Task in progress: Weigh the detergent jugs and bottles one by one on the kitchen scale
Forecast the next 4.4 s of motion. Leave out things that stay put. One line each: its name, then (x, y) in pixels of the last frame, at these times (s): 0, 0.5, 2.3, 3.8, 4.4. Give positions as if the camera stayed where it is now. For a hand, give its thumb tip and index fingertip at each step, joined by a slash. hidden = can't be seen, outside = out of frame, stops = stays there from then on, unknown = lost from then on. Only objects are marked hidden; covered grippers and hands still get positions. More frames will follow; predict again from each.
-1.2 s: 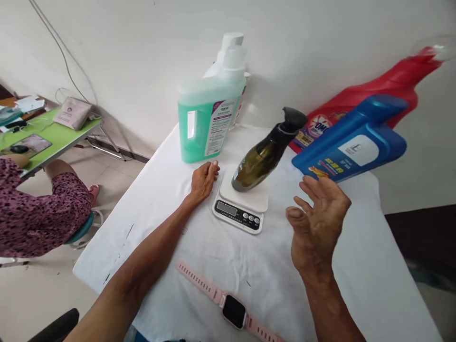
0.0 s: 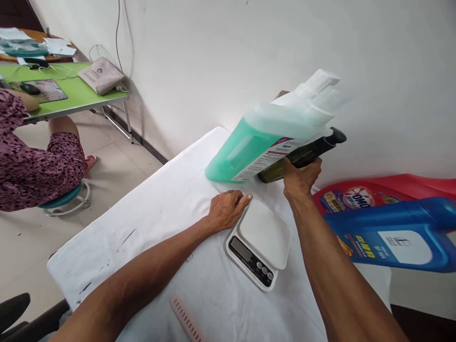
blue plastic bottle: (385, 237) (385, 237) (417, 262) (335, 224) (335, 224)
right hand: (279, 156)/(300, 155) (270, 157)/(292, 154) (406, 263)/(449, 262) (375, 315)/(324, 290) (348, 297)/(310, 288)

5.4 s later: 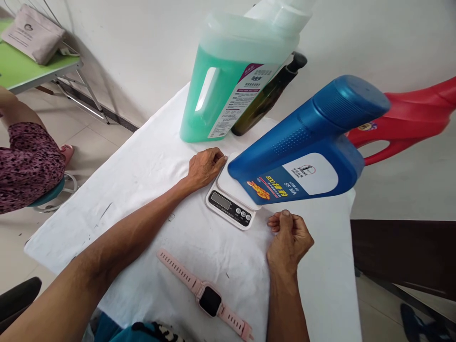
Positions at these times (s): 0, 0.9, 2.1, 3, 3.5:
blue plastic bottle: (303, 155) (303, 155) (304, 154) (322, 94) hidden
right hand: (286, 210)/(275, 217) (293, 213)/(277, 217) (294, 165)/(310, 161) (310, 96)/(326, 99) unknown

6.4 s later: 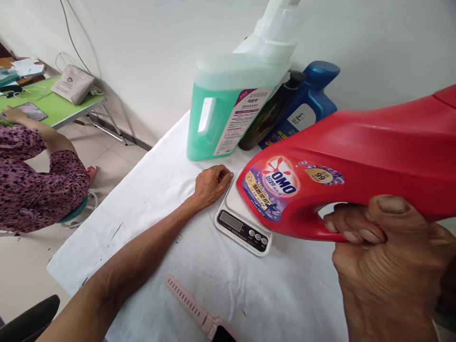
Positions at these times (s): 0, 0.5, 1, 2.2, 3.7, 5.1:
right hand: (359, 192)/(386, 235) (343, 195)/(354, 223) (416, 257)/(344, 238) (303, 231)/(297, 244) (296, 230)/(292, 242) (353, 186)/(360, 214)

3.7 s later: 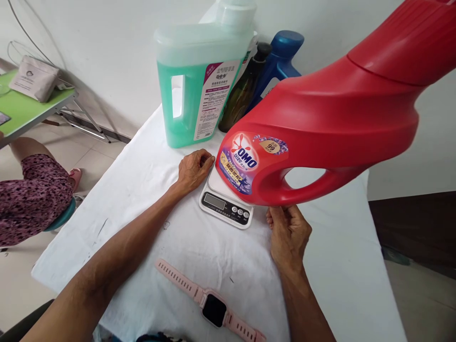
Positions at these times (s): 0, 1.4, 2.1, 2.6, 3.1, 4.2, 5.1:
red OMO detergent jug: (321, 131) (311, 136) (356, 109) (337, 98) (322, 89) (284, 115) (284, 115)
translucent jug of green detergent: (202, 84) (202, 84) (202, 84) (202, 84) (202, 84) (204, 90) (263, 46)
right hand: (272, 200)/(271, 212) (307, 147)/(317, 174) (362, 108)/(361, 128) unknown

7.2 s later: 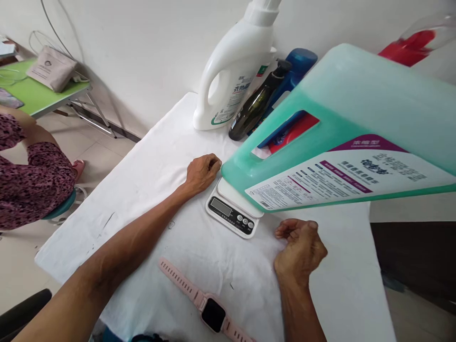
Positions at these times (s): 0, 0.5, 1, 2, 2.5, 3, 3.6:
right hand: (313, 222)/(285, 226) (297, 215)/(282, 227) (284, 214)/(276, 225) (283, 213)/(279, 225) (281, 214)/(278, 224) (264, 208)/(287, 191) (278, 183)/(308, 163)

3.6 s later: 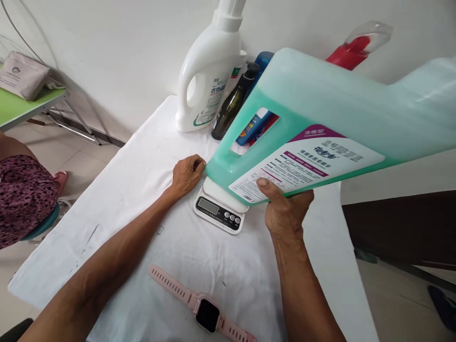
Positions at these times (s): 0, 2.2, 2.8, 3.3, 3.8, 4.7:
red OMO detergent jug: (341, 63) (341, 63) (295, 106) hidden hidden (235, 156)
translucent jug of green detergent: (299, 131) (356, 133) (356, 133) (356, 133) hidden hidden
right hand: (255, 179)/(280, 158) (325, 157)/(374, 161) (304, 110)/(299, 125) unknown

